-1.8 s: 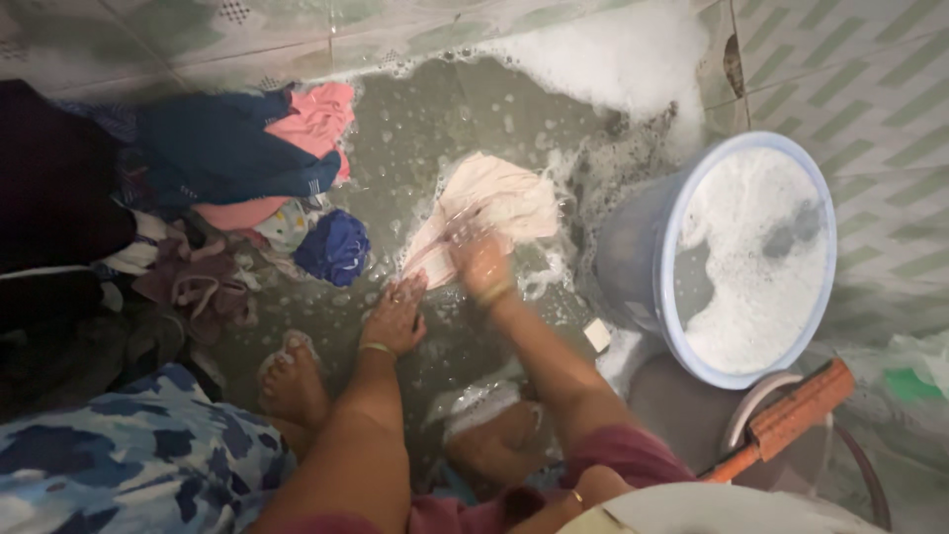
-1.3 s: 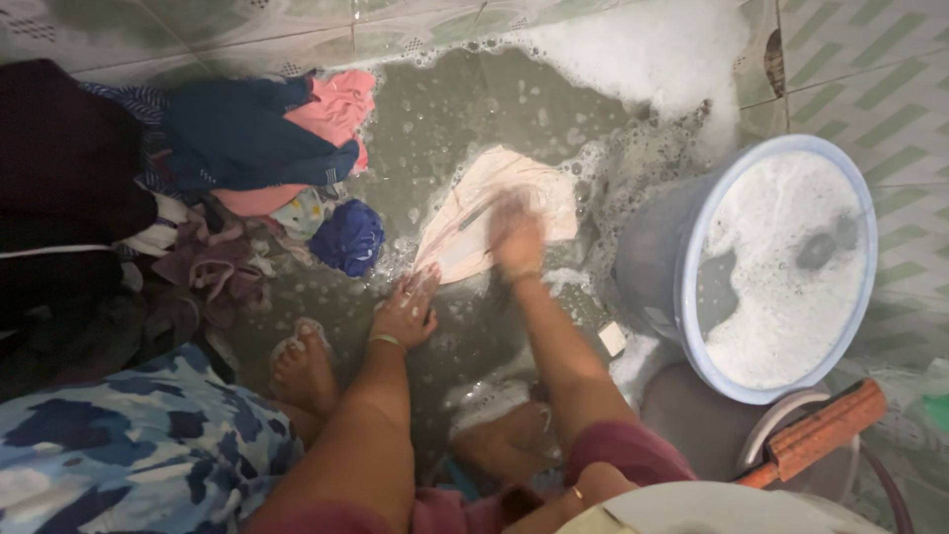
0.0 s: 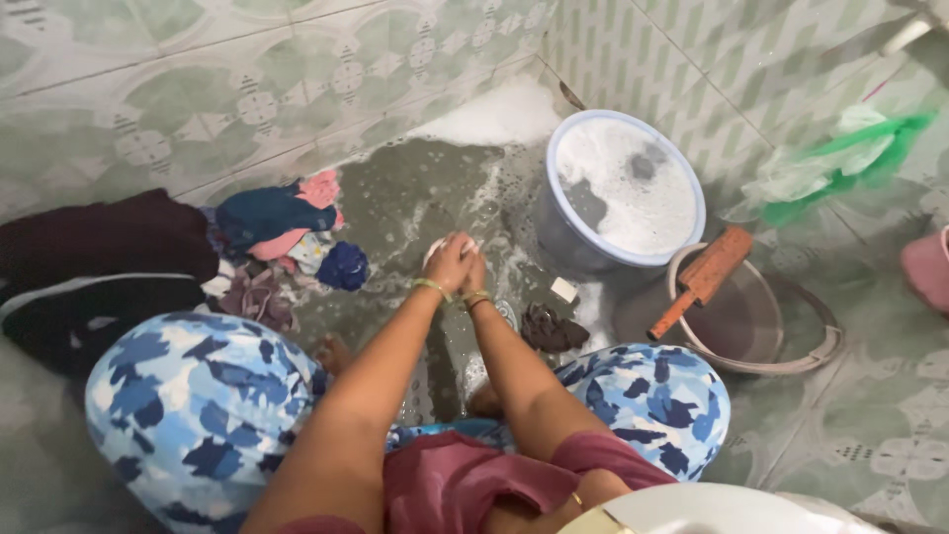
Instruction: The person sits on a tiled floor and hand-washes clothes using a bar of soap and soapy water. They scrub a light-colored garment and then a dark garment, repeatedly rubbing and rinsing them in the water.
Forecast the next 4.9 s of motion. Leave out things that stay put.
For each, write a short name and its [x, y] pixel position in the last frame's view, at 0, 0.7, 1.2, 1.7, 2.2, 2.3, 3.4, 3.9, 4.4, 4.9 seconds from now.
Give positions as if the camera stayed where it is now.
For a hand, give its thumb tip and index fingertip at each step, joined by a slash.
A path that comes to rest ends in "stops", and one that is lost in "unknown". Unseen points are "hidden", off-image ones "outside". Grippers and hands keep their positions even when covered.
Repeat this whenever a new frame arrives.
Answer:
light peach garment: [449, 249] [426, 292] [431, 283] [458, 284] [439, 286] [424, 288] [452, 291] [426, 294] [327, 232] [302, 253]
left hand: [472, 252]/[467, 244] [402, 275]/[417, 277] [426, 256]/[441, 249] [445, 273]/[465, 266] [430, 269]/[454, 261] [424, 266]/[449, 258] [435, 272]/[437, 277] [377, 250]/[403, 244] [264, 215]/[274, 200] [365, 245]/[366, 236]
right hand: [460, 240]/[454, 239] [438, 272]/[426, 266] [424, 277]/[427, 265] [438, 275]/[444, 251] [434, 285]/[437, 264] [425, 292]/[425, 270] [468, 259]/[459, 268] [463, 289]/[466, 274] [505, 318]/[521, 318] [531, 281]/[539, 278]

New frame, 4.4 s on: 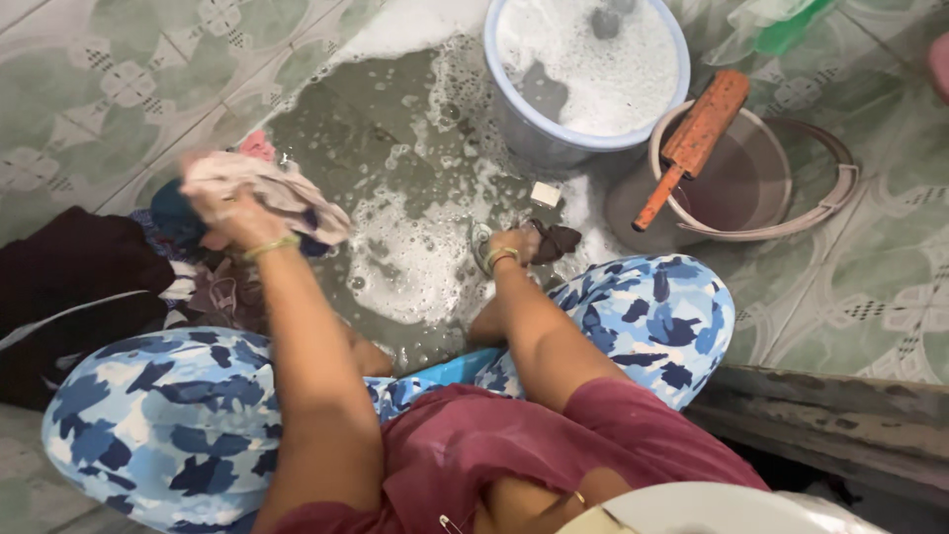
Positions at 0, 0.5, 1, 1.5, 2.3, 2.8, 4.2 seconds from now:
light peach garment: [270, 190] [269, 223] stops
dark brown garment: [553, 240] [549, 223] [408, 205] [414, 220] [407, 220] [422, 252] [423, 247]
left hand: [199, 188]/[207, 168] [329, 190]/[326, 181] [394, 201]/[373, 180] [374, 178]/[377, 178] [349, 222]/[349, 218] [381, 238]/[379, 233] [400, 253]/[385, 247]
right hand: [501, 229]/[519, 224] [518, 183]/[526, 176] [433, 182]/[415, 155] [431, 214]/[429, 186] [480, 158]/[475, 153] [453, 221]/[459, 205] [448, 240]/[447, 235]

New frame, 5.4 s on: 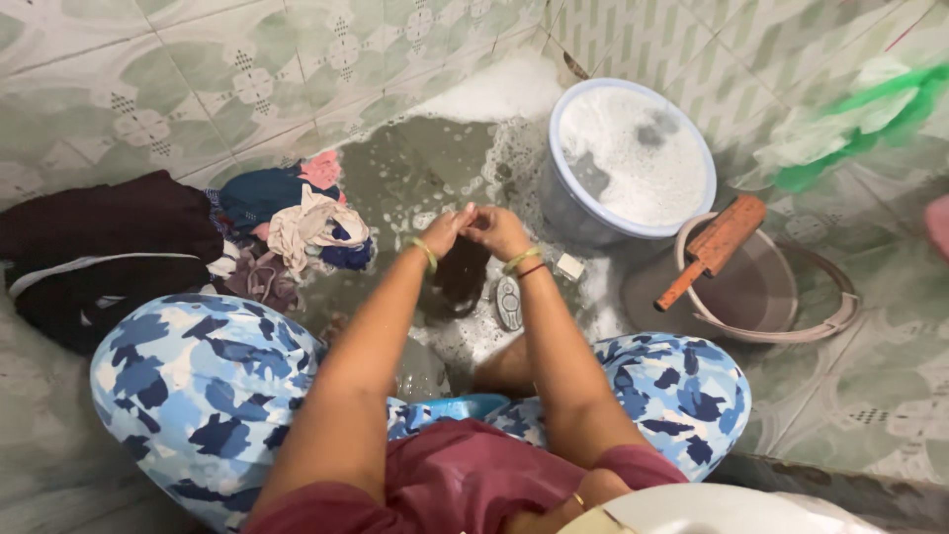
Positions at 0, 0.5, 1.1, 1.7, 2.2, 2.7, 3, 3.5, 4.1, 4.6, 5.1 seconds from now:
dark brown garment: [461, 270] [451, 234] [449, 239] [465, 191] [462, 208] [468, 202] [465, 204] [477, 194] [479, 198] [473, 201] [471, 211]
white soap bar: [571, 267] [571, 267] hidden hidden [575, 263] [454, 232] [454, 232] [455, 215] [448, 230] [457, 249] [516, 209]
left hand: [466, 206]/[473, 222] [397, 189]/[378, 196] [381, 208]/[385, 201] [402, 209]/[397, 188] [443, 289]/[440, 263] [453, 280]/[434, 261] [455, 295]/[440, 265] stops
right hand: [464, 233]/[469, 228] [517, 240]/[533, 238] [524, 263]/[525, 259] [529, 211]/[532, 182] [558, 264]/[579, 252] [499, 199]/[517, 189] [626, 172]/[641, 168] [454, 221]/[453, 213] [466, 202]/[469, 204] [467, 234]/[469, 232] [497, 225]/[502, 215]

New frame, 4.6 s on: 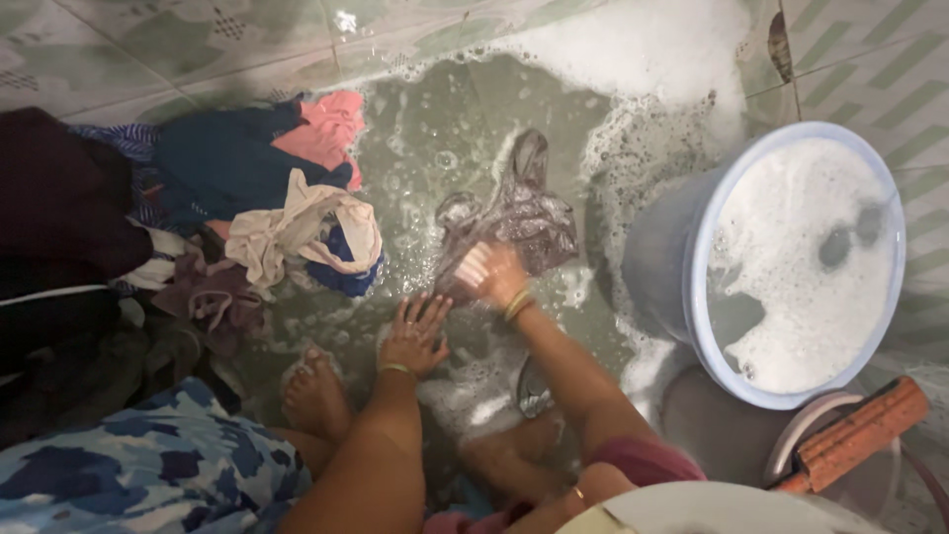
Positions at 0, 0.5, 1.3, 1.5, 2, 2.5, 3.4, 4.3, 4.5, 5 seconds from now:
dark brown garment: [516, 223] [508, 238] [496, 232] [513, 233] [528, 234] [495, 244] [520, 227] [514, 224] [500, 234] [489, 328]
white soap bar: [472, 268] [572, 234] [534, 209] [422, 275] [484, 190] [543, 179] [474, 274] [455, 276] [550, 157] [574, 210]
left hand: [445, 340]/[447, 300] [446, 344]/[448, 302] [446, 346]/[448, 305] [445, 343]/[448, 304] [444, 346]/[446, 306] [443, 347]/[447, 308] [446, 344]/[449, 303] [447, 350]/[448, 307] [447, 350]/[447, 307] [469, 302]/[454, 261]
right hand: [493, 244]/[497, 239] [537, 240]/[550, 225] [507, 208]/[510, 212] [452, 241]/[457, 240] [477, 205]/[487, 192] [498, 200]/[517, 182] [473, 281]/[477, 262] [469, 256]/[481, 224] [539, 159]/[562, 142] [468, 333]/[472, 313]

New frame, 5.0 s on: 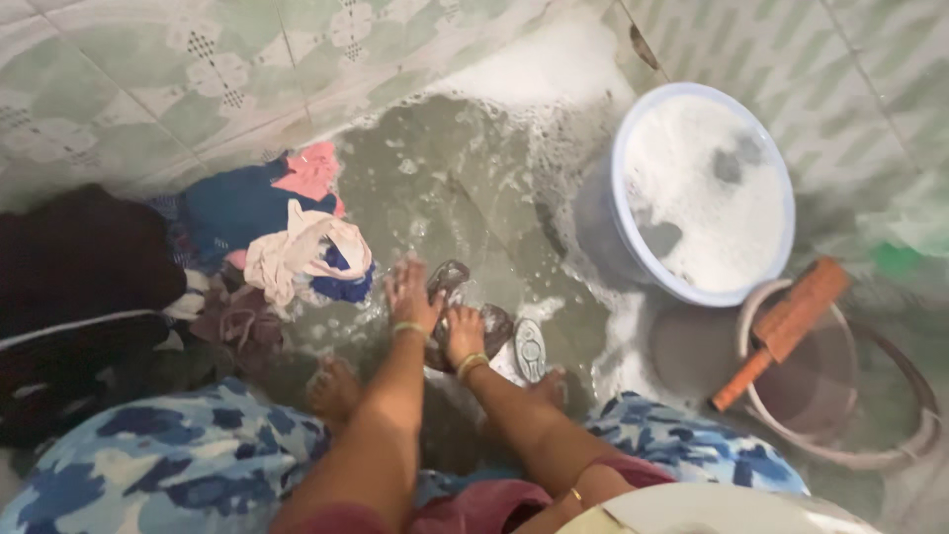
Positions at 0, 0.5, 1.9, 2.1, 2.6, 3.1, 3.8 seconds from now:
dark brown garment: [463, 314] [476, 239] [473, 214] [472, 211] [453, 227] [449, 226] [444, 230]
white soap bar: [504, 194] [535, 229] [436, 221] [423, 231] [475, 190] [440, 269] [484, 210]
left hand: [440, 295]/[418, 263] [432, 239]/[425, 224] [430, 335]/[424, 298] stops
right hand: [447, 326]/[446, 309] [522, 222]/[520, 219] [434, 217]/[440, 221] [435, 207]/[442, 206] [452, 200]/[468, 183] [442, 276]/[442, 267] [472, 212]/[476, 194]

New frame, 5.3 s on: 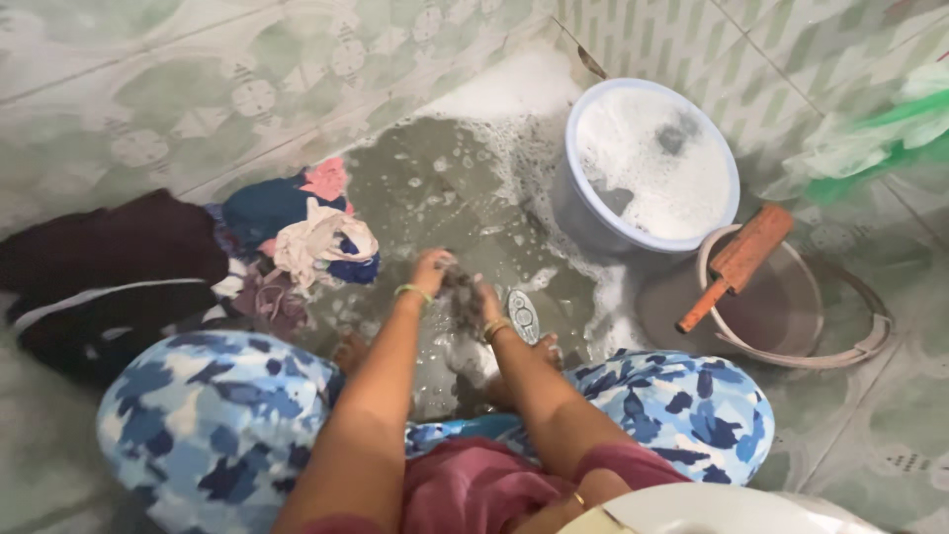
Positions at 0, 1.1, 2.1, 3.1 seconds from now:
dark brown garment: [461, 294] hidden [443, 277] [463, 243]
left hand: [446, 264]/[454, 250] [426, 238]/[460, 229] [437, 234]/[460, 243] [423, 253]/[410, 234]
right hand: [478, 271]/[462, 282] [444, 265]/[457, 242] [437, 279]/[434, 260] [535, 221]/[535, 213]

